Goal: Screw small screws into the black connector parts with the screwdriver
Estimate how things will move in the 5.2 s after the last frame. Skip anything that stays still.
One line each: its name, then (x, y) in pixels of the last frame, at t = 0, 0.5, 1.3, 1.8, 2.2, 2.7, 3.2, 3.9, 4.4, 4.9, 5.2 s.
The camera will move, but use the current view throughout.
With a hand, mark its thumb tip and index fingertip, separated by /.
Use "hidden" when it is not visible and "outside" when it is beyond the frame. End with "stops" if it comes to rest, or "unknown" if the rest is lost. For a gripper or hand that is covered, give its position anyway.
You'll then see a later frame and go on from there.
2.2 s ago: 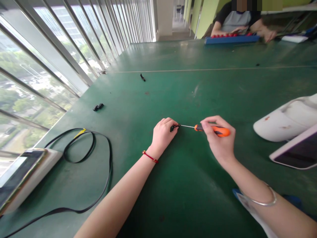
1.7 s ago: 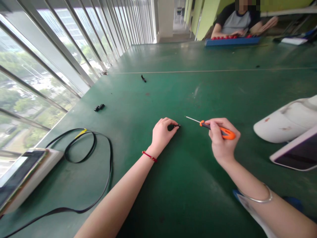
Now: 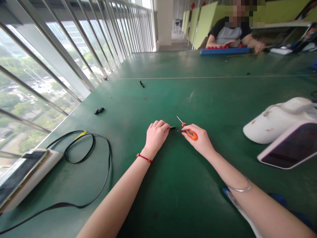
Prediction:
orange and black screwdriver: (187, 129) (186, 129) (188, 128) (187, 128) (187, 128) (187, 128) (187, 128) (187, 128) (187, 128) (192, 126) (199, 129)
small black connector part: (170, 128) (169, 128) (172, 130) (133, 119) (110, 122) (109, 122) (110, 122) (110, 122) (111, 123) (168, 126) (170, 125)
left hand: (168, 129)/(169, 130) (170, 128)/(169, 127) (174, 133)/(174, 132) (137, 121)/(137, 120) (113, 123)/(110, 122) (110, 123)/(108, 124) (111, 124)/(109, 124) (111, 122)/(108, 123) (114, 122)/(111, 123) (171, 128)/(172, 125) (173, 127)/(175, 124)
right hand: (184, 134)/(182, 132) (184, 134)/(182, 132) (184, 132)/(183, 131) (185, 133)/(183, 131) (184, 133)/(182, 131) (185, 134)/(182, 131) (184, 134)/(182, 131) (185, 134)/(182, 131) (184, 134)/(182, 131) (189, 129)/(186, 127) (196, 127)/(195, 125)

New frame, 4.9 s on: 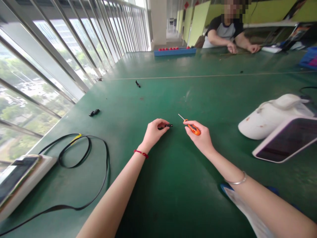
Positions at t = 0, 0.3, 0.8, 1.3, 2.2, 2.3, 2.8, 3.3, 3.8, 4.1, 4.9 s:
orange and black screwdriver: (189, 125) (196, 127) (197, 129) (197, 132) (197, 133) (197, 132) (197, 132) (196, 132) (197, 132) (196, 132) (195, 129)
right hand: (186, 128)/(184, 126) (193, 126)/(192, 124) (196, 125)/(198, 130) (198, 128)/(198, 132) (199, 128)/(199, 131) (198, 128)/(198, 131) (199, 128)/(198, 132) (198, 128)/(197, 132) (199, 128)/(199, 132) (199, 128)/(198, 132) (192, 131)/(201, 124)

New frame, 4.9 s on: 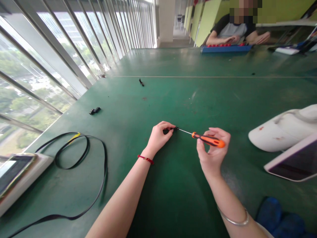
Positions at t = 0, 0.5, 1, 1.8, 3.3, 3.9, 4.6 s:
right hand: (198, 139)/(209, 132) (197, 139)/(204, 133) (204, 136)/(201, 139) (205, 139)/(200, 143) (202, 139)/(198, 142) (203, 139)/(199, 142) (201, 137)/(210, 136)

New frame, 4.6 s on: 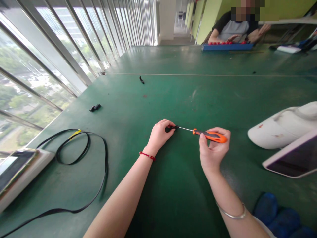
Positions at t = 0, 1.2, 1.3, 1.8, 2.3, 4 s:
orange and black screwdriver: (203, 134) (197, 123) (195, 123) (189, 124) (190, 121) (191, 122)
small black connector part: (171, 128) (172, 135) stops
left hand: (173, 129)/(175, 128) (173, 137)/(174, 135) (173, 137)/(175, 134) (174, 135)/(174, 137) (174, 135)/(175, 136) (172, 137)/(173, 134)
right hand: (201, 134)/(210, 133) (195, 115)/(198, 121) (193, 111)/(197, 119) (188, 111)/(191, 119) (189, 112)/(191, 117) (189, 116)/(193, 116)

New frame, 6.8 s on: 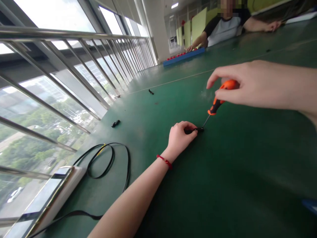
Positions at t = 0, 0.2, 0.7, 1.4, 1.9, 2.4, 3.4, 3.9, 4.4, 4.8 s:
right hand: (212, 98)/(210, 91) (208, 94)/(213, 97) (206, 100)/(210, 95) (204, 96)/(208, 95) (209, 98)/(210, 95) (205, 98)/(210, 95) (205, 99)/(211, 97) (208, 96)/(214, 97) (208, 97)/(211, 94) (207, 96)/(214, 98)

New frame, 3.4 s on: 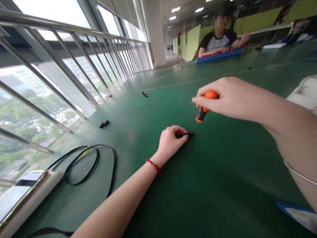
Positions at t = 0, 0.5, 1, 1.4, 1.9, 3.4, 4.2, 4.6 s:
orange and black screwdriver: (203, 112) (204, 112) (204, 113) (206, 112) (205, 112) (198, 112) stops
right hand: (194, 105)/(200, 104) (198, 102)/(203, 104) (197, 104)/(201, 101) (197, 102)/(203, 104) (196, 100)/(203, 104) (195, 100)/(199, 108) (193, 102)/(197, 111) (193, 104)/(198, 111)

